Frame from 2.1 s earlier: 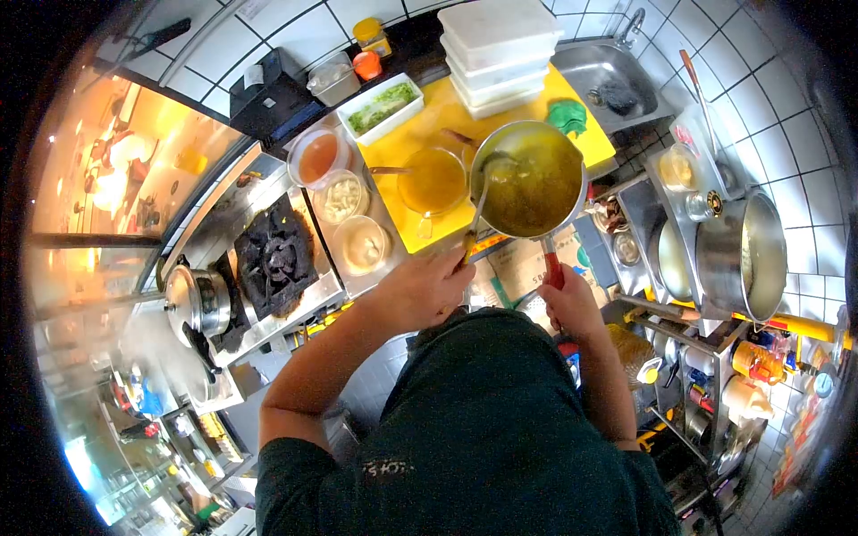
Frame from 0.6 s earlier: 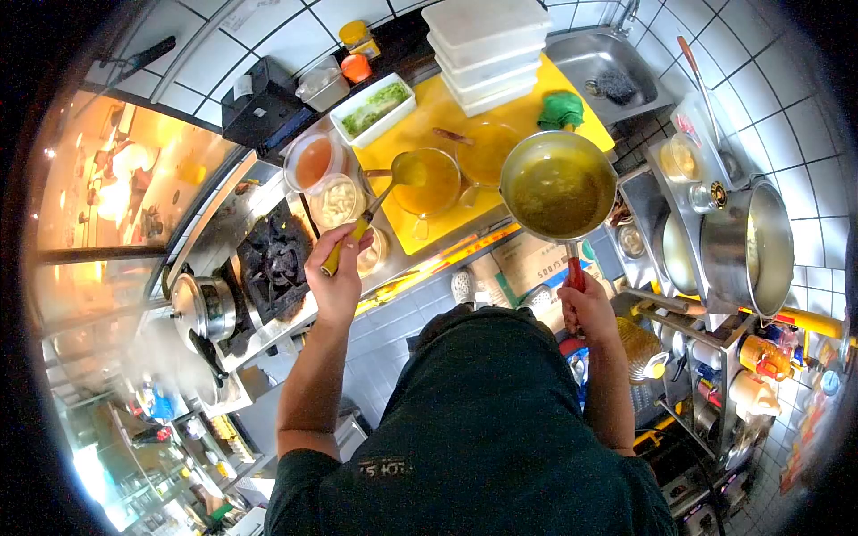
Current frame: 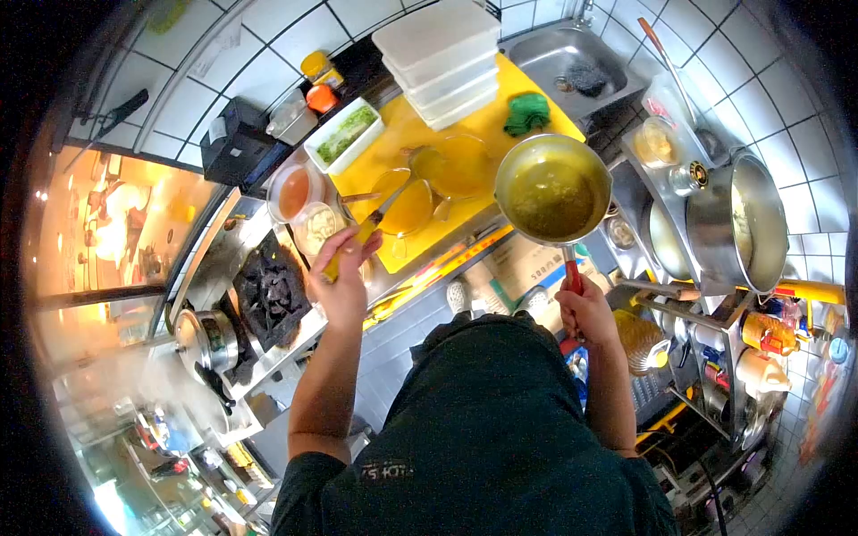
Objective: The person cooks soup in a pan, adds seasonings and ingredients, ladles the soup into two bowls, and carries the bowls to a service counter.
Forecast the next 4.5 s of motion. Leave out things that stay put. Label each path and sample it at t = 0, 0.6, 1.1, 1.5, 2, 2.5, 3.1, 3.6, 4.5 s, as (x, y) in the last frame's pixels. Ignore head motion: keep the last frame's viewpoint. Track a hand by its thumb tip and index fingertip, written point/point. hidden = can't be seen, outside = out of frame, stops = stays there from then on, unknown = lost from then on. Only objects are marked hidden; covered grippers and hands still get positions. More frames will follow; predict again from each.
steel saucepan with red handle: (552, 190) (587, 176) (576, 145) (576, 109) (571, 61) (560, 61) stops
ladle with yellow handle: (385, 206) (353, 230) (347, 243) (493, 157) (540, 65) stops
wooden spoon: (420, 154) (420, 154) (420, 154) (420, 154) (420, 154) (420, 154) (420, 154) (420, 154) (447, 134)
left hand: (354, 242)/(358, 230) (365, 272)/(365, 260) (339, 290)/(339, 276) (500, 154)/(495, 133) (487, 181)/(483, 173) (433, 176)/(424, 155) (425, 177)/(410, 157) (429, 171)/(426, 166) (432, 141)/(431, 147)
right hand: (559, 294)/(565, 292) (607, 275)/(609, 275) (600, 242)/(605, 241) (588, 180)/(590, 179) (582, 86)/(580, 91) (582, 62)/(585, 63) (578, 43)/(581, 36) (592, 39)/(602, 39) (597, 32)/(599, 32)

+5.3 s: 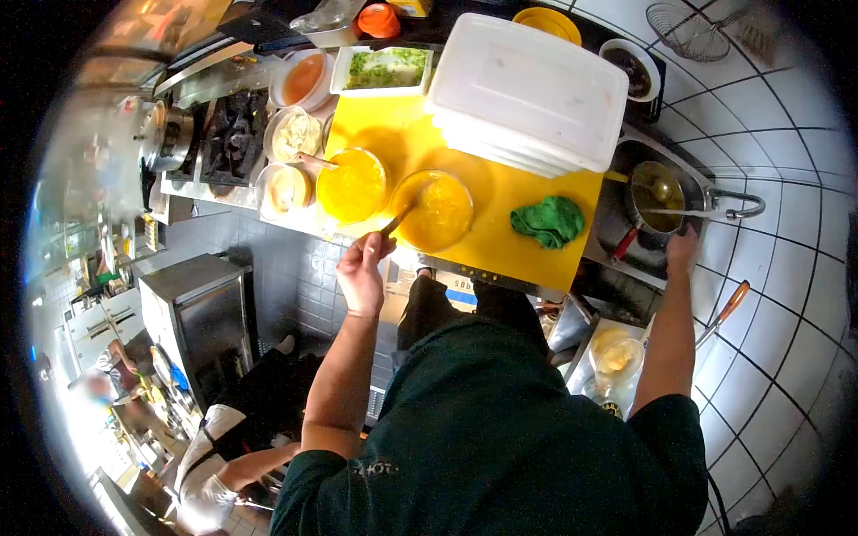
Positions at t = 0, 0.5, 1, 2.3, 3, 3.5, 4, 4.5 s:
wooden spoon: (319, 161) (319, 161) (319, 161) (320, 164) (296, 205) (307, 199) stops
wooden spoon: (398, 220) (389, 227) (405, 233) (406, 257) stops
left hand: (377, 240)/(381, 236) (366, 265)/(369, 255) (375, 263)/(381, 248) (313, 156)/(314, 164) (292, 236)/(290, 225) (282, 204)/(289, 203) (302, 236)/(301, 222) (241, 167)/(214, 159)
right hand: (678, 234)/(685, 225) (531, 252)/(531, 239) (468, 247)/(460, 239) (519, 238)/(519, 247) (505, 253)/(507, 261) (532, 262)/(549, 265) (539, 227)/(569, 216) (546, 220)/(576, 211)

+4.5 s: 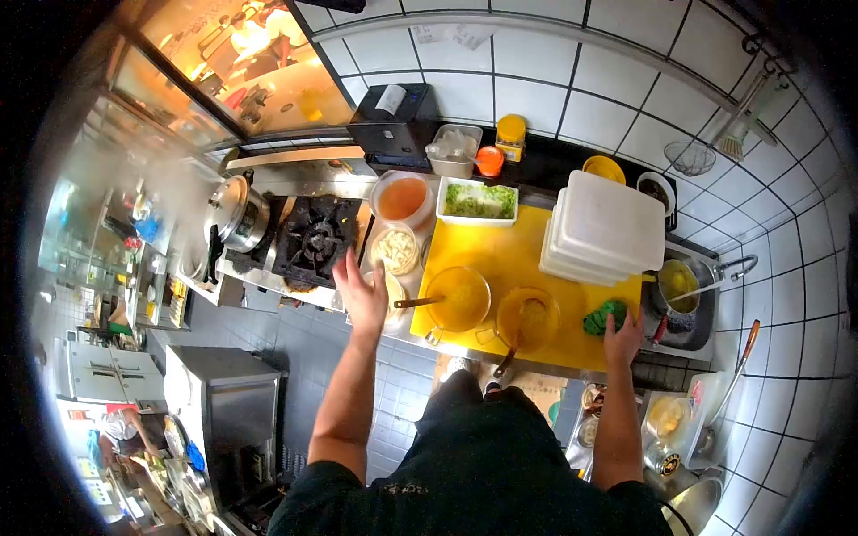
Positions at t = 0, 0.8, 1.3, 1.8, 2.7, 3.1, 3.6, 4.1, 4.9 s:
white paper order ticket: (390, 98) (379, 47) (379, 37) hidden hidden hidden hidden hidden hidden
white paper order ticket: (433, 35) (433, 35) (433, 35) (456, 52) (598, 389) (547, 424) (494, 452) (464, 442) (474, 434)
white paper order ticket: (472, 35) (472, 35) (472, 35) (469, 52) hidden hidden hidden (509, 358) (502, 370)
left hand: (380, 263)/(354, 248) (370, 49)/(369, 47) (408, 46)/(380, 52) (463, 58)/(458, 58) (417, 365)/(412, 349) (421, 371)/(421, 365) (445, 406)/(448, 398) (491, 370)/(494, 362) (495, 371)/(496, 363)
right hand: (612, 316)/(630, 306) (605, 350)/(624, 348) (589, 362)/(609, 363) (595, 387)/(613, 384) (580, 395)/(570, 400) (555, 414)/(547, 415) (502, 452)/(507, 448) (462, 444)/(465, 443) (473, 439)/(476, 438)

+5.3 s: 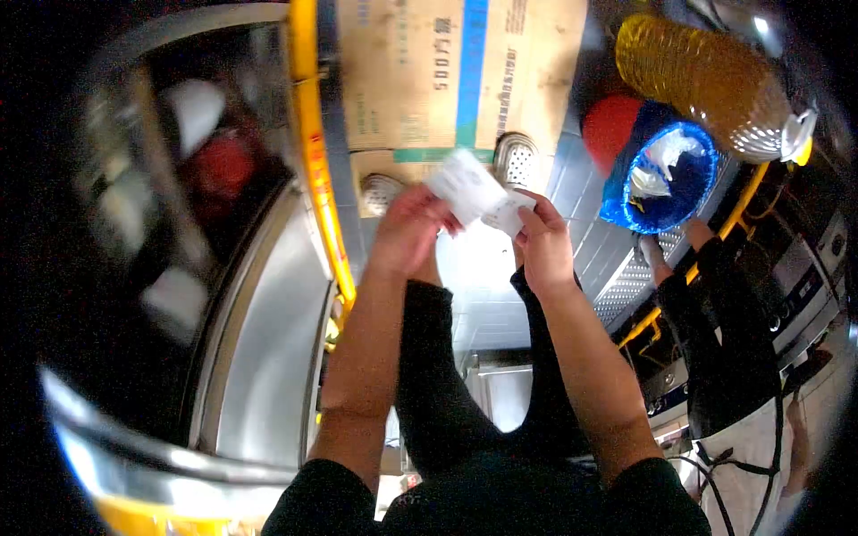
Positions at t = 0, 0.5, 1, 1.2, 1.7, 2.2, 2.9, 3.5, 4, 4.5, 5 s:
glass soup bowl with handle: (187, 508) (187, 508) (187, 508) (185, 505) (184, 504) outside outside (477, 530) (486, 528) (484, 515) (459, 504)
glass soup bowl with handle: (115, 494) (115, 494) (115, 494) (115, 494) (113, 488) hidden outside (424, 532) (435, 520) (428, 511) (399, 496)
white paper order ticket: (509, 212) outside outside outside outside outside outside outside (438, 524) (431, 511) (406, 495)
white paper order ticket: (465, 186) outside hidden hidden hidden hidden hidden hidden hidden hidden hidden
left hand: (442, 196)/(445, 189) outside outside/(240, 520) (235, 534)/(233, 518) (223, 530)/(235, 516) outside outside (490, 526)/(494, 522) (493, 522)/(494, 522) (489, 510)/(490, 511) (464, 502)/(465, 500)
right hand: (520, 215)/(511, 201) outside outside/(191, 524) outside/(180, 530) outside outside outside outside (438, 523)/(439, 521) (431, 512)/(431, 511) (404, 497)/(406, 495)

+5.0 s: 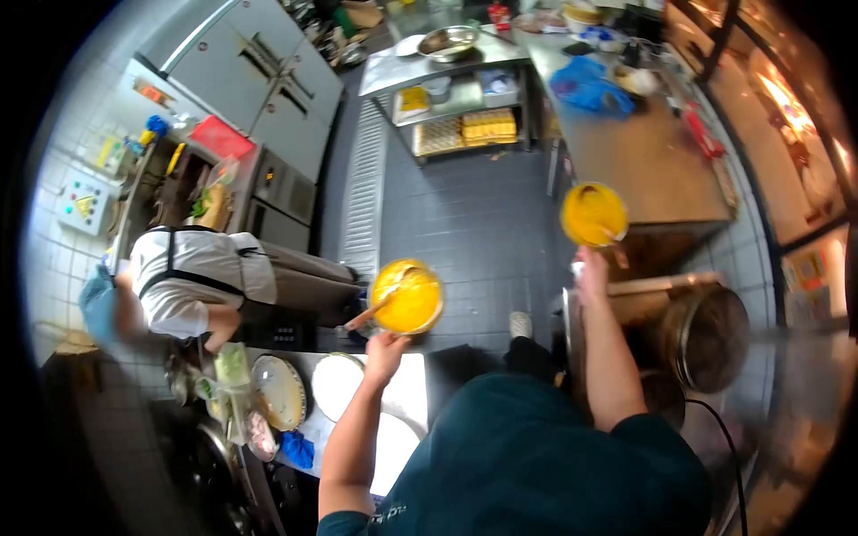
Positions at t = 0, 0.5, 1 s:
glass soup bowl with handle: (406, 297) (512, 161) (599, 104)
glass soup bowl with handle: (594, 216) (650, 179) (676, 189)
white paper order ticket: (578, 271) (626, 209) (643, 202)
left hand: (403, 339)/(403, 342) (489, 195)/(482, 201) (571, 114)/(564, 114)
right hand: (583, 246)/(579, 254) (636, 195)/(629, 202) (655, 191)/(650, 198)

